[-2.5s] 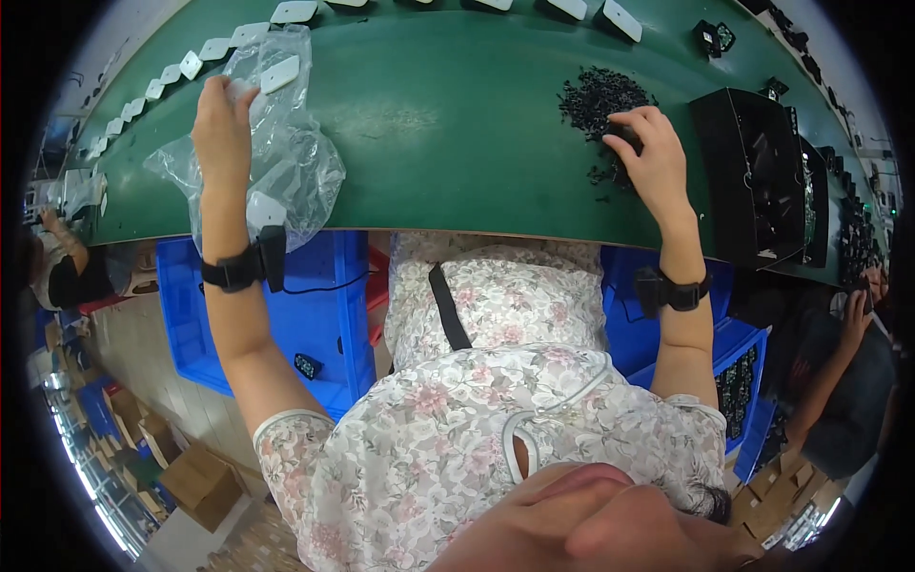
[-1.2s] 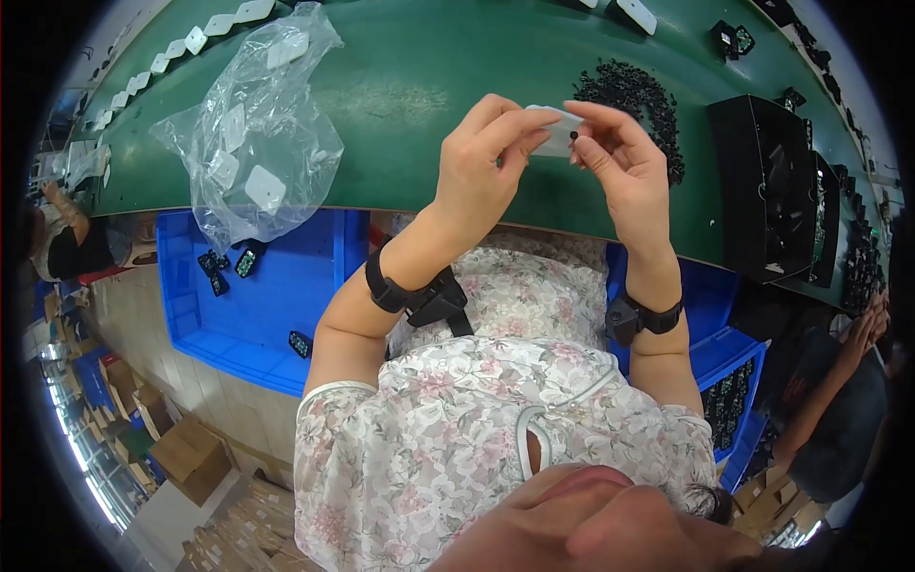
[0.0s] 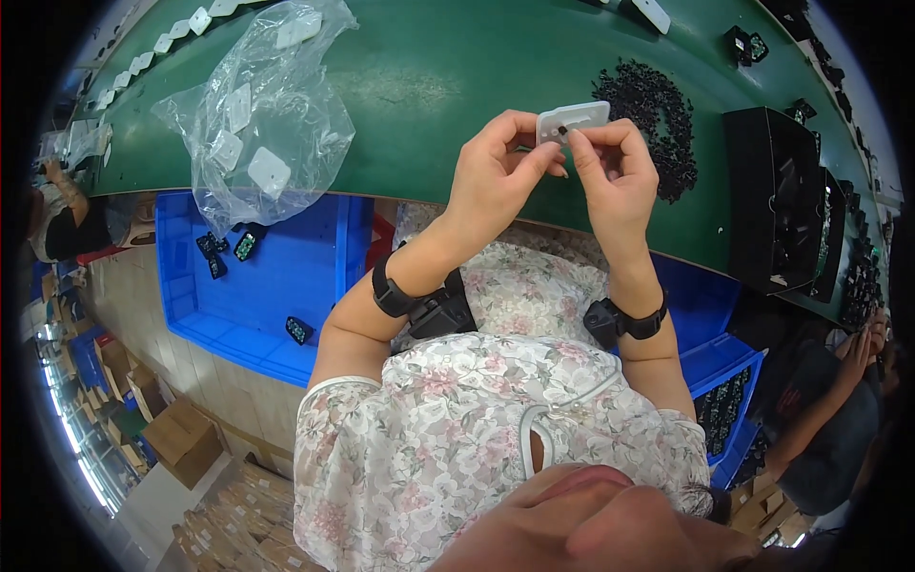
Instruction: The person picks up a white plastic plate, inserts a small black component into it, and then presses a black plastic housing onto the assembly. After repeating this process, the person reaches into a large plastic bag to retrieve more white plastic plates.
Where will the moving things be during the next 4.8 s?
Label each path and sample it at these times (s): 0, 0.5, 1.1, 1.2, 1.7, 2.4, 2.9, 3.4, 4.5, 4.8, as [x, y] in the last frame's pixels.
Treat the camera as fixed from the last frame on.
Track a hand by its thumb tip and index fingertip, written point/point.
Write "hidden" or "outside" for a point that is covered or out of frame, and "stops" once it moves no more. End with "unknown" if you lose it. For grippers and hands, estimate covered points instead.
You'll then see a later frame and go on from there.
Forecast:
white plastic plate: [573, 120] [564, 140] [461, 111] [433, 102] [424, 91] [419, 91] [432, 112] [468, 130] [616, 56] [682, 11]
black plastic housing: hidden hidden hidden hidden [764, 140] [496, 163] [510, 109] [486, 118] [596, 43] [671, 10]
small black component: [562, 130] [557, 145] [460, 100] [434, 91] [433, 85] [427, 92] [427, 111] hidden hidden hidden
left hand: [551, 142]/[555, 134] [548, 150]/[546, 146] [439, 88]/[447, 76] [416, 75]/[425, 67] [463, 97]/[420, 54] [418, 105]/[407, 60] [419, 130]/[413, 84] [428, 135]/[440, 89] [587, 82]/[572, 56] [554, 114]/[540, 65]
right hand: [568, 139]/[578, 142] [571, 148]/[592, 133] [703, 135]/[715, 106] [786, 149]/[792, 130] [754, 144]/[764, 128] [500, 167]/[492, 147] [515, 131]/[510, 99] [508, 128]/[483, 98] [595, 60]/[612, 21] [674, 10]/outside

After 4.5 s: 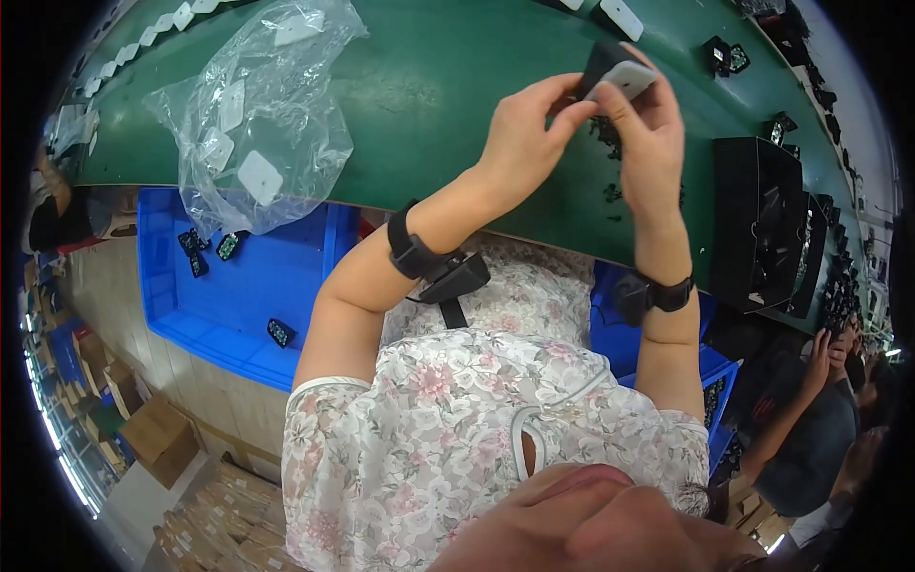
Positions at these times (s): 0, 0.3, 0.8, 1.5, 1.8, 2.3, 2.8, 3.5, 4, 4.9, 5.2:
white plastic plate: [622, 83] [687, 39] [681, 42] [664, 32] stops
white plastic plate: [232, 104] [232, 104] [237, 92] [241, 80] [233, 81] [506, 147] [560, 122] [541, 147] [550, 135] [537, 101] [540, 101]
black plastic housing: [603, 67] [677, 37] [672, 48] [651, 36] [651, 36] [651, 36] [651, 36] hidden hidden hidden hidden
small black component: hidden hidden hidden hidden hidden hidden [630, 118] [552, 115] [548, 112] [531, 107] [531, 106]
left hand: [593, 108]/[580, 80] [557, 137]/[549, 87] [233, 141]/[230, 130] [249, 83]/[232, 68] [230, 67]/[211, 69] [496, 136]/[500, 120] [550, 123]/[571, 113] [539, 120]/[542, 122] [536, 116]/[546, 110] [517, 113]/[523, 106] [522, 116]/[526, 109]
right hand: [604, 88]/[623, 50] [680, 39]/[699, 25] [673, 45]/[675, 21] [690, 117]/[692, 92] [642, 137]/[649, 120] [622, 123]/[630, 117] [631, 118]/[631, 117] [566, 125]/[567, 112] [566, 122]/[572, 114] [544, 118]/[558, 117] [547, 110]/[557, 111]

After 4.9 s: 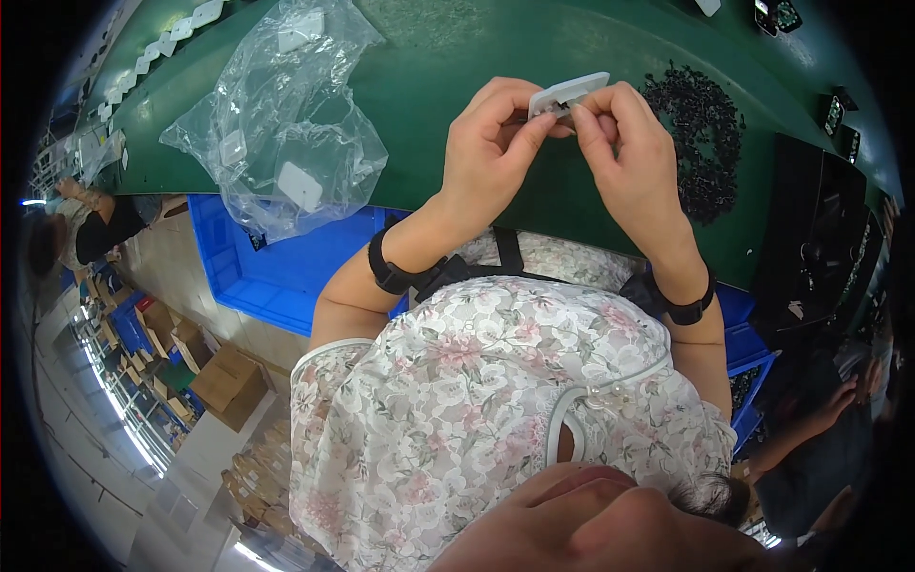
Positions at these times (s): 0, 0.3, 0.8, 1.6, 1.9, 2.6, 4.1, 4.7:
white plastic plate: [569, 94] [573, 95] [581, 110] [579, 119] [502, 80] [498, 73] hidden hidden
black plastic housing: [786, 16] [786, 16] [786, 16] hidden hidden [596, 31] [521, 91] [533, 70]
small black component: [562, 106] [561, 107] [571, 122] [569, 112] [496, 75] [500, 71] hidden hidden
left hand: [546, 115]/[553, 105] [552, 118]/[556, 108] [566, 128]/[561, 124] [546, 94]/[563, 80] [479, 49]/[485, 46] [487, 100]/[476, 46] [468, 126]/[494, 86] [509, 98]/[498, 58]
right hand: [577, 118]/[593, 117] [579, 112]/[591, 112] [576, 123]/[594, 127] [649, 101]/[655, 84] unknown

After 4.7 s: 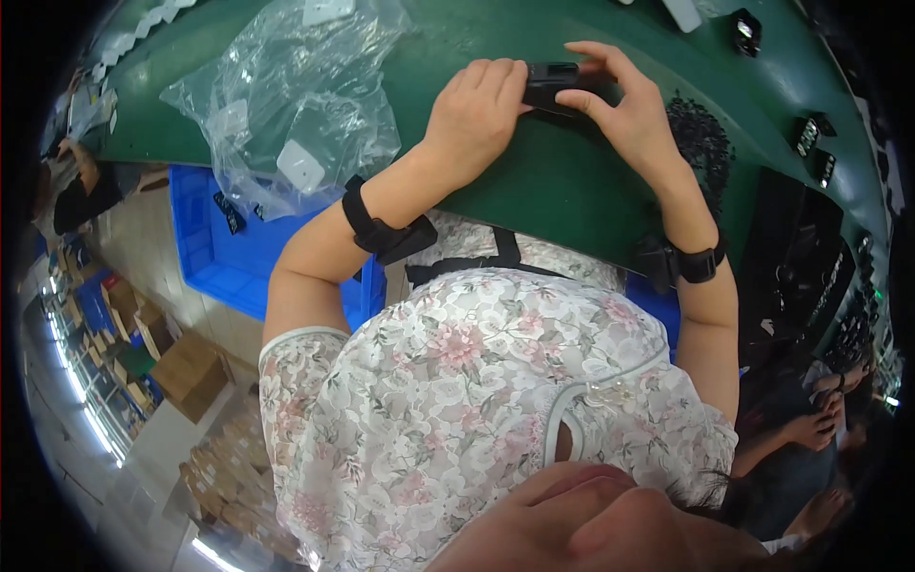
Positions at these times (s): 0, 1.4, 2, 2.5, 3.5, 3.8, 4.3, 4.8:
white plastic plate: [300, 166] [320, 154] [617, 136] [526, 105] [567, 138] [570, 139] [562, 137] [611, 135]
black plastic housing: [555, 86] [711, 52] stops
black plastic housing: [745, 33] [745, 33] [745, 33] [711, 14] [776, 188] [781, 244] hidden hidden
left hand: [525, 108]/[522, 69] [318, 161]/[298, 126] [581, 178]/[611, 164] [524, 104]/[517, 88] [559, 132]/[561, 125] [560, 136]/[567, 120] [551, 134]/[562, 101] [593, 130]/[619, 133]
right hand: [572, 100]/[570, 55] [751, 74]/[753, 54] [626, 143]/[617, 120] outside/[731, 3] [818, 310]/[828, 318] [792, 255]/[800, 250] [705, 174]/[717, 162] [710, 158]/[715, 155]

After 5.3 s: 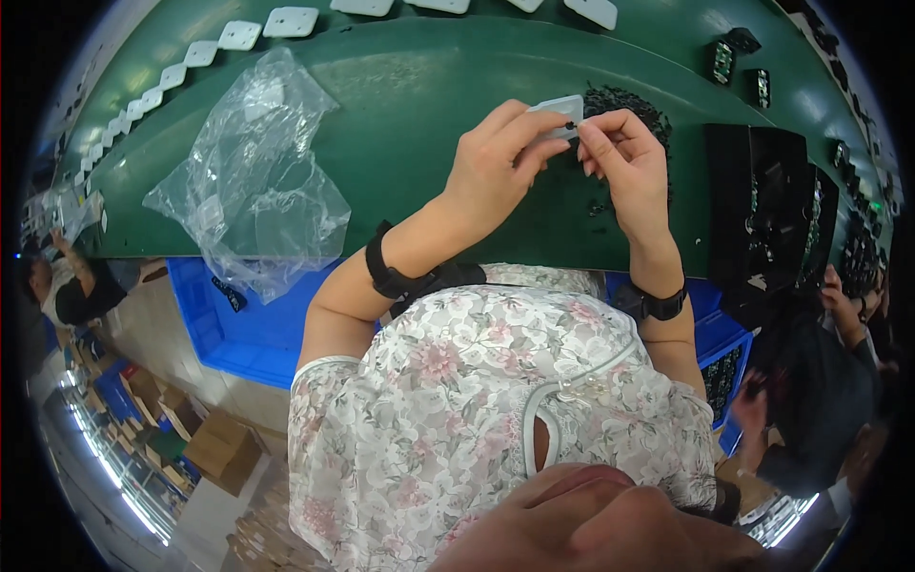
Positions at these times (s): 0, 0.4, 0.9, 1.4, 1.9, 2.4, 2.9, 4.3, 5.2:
white plastic plate: [555, 117] [545, 129] [545, 127] [550, 145] [448, 123] [432, 119] [462, 127] [641, 21] [605, 3]
white plastic plate: [265, 99] [265, 99] [265, 99] [265, 99] [265, 99] [265, 99] [265, 99] [265, 99] [246, 109]
black plastic housing: [721, 61] [721, 61] [721, 61] [721, 61] [659, 50] [548, 49] [477, 103] [629, 18] [596, 13]
small black component: [570, 126] [551, 134] [537, 136] [543, 148] [437, 113] [429, 115] hidden hidden hidden
left hand: [554, 144]/[558, 124] [536, 140]/[545, 119] [530, 143]/[531, 134] [534, 151]/[532, 145] [424, 95]/[432, 89] [456, 138]/[424, 92] [436, 141]/[436, 94] [463, 160]/[459, 136] [247, 114]/[253, 89]
right hand: [585, 127]/[583, 129] [563, 139]/[567, 138] [548, 142]/[554, 141] [551, 155]/[567, 141] [678, 33]/[704, 22] [539, 60]/[554, 26] [506, 114]/[495, 80] [646, 14]/outside [669, 83]/[671, 63]

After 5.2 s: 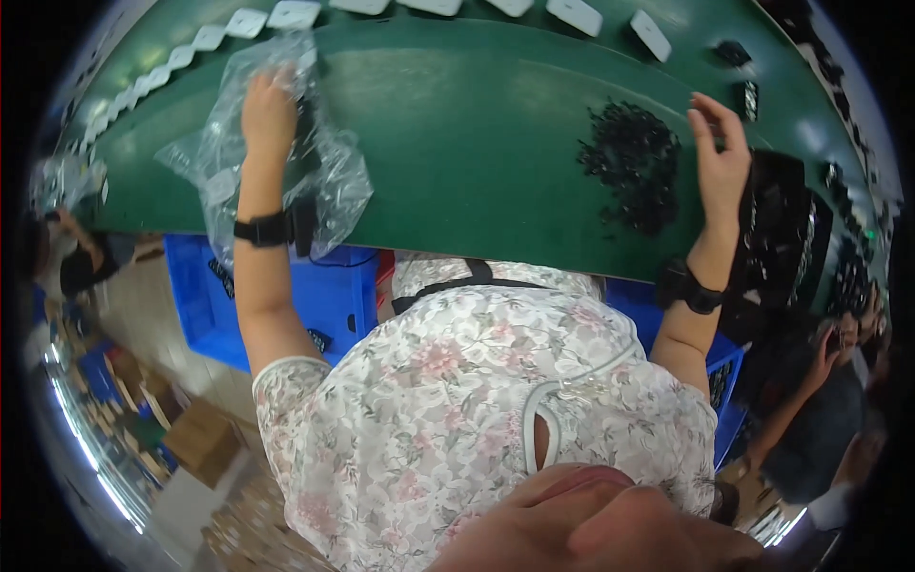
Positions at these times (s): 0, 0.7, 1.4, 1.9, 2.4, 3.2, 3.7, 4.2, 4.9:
white plastic plate: [286, 79] [400, 99] [542, 149] [564, 136] [564, 130] [566, 116] [585, 132] [494, 96] [529, 101]
clear plastic bag: [272, 154] [357, 124] [387, 131] stops
black plastic housing: [732, 53] [732, 53] [732, 53] [732, 53] [732, 53] [732, 53] [732, 53] [713, 51] [582, 85]
small black component: hidden hidden hidden [578, 126] [574, 116] [557, 124] [566, 131] [470, 95] [533, 104]
left hand: [281, 87]/[291, 62] [429, 30]/[431, 17] [546, 134]/[554, 120] [566, 134]/[570, 117] [562, 130]/[568, 116] [549, 124]/[553, 124] [558, 131]/[567, 124] [461, 85]/[468, 77] [511, 127]/[510, 85]
right hand: [690, 111]/[693, 93] [618, 131]/[625, 129] [619, 125]/[623, 122] [588, 128]/[592, 102] [586, 133]/[589, 124] [571, 133]/[587, 120] [574, 140]/[590, 131] [726, 53]/[724, 34] [580, 99]/[592, 67]

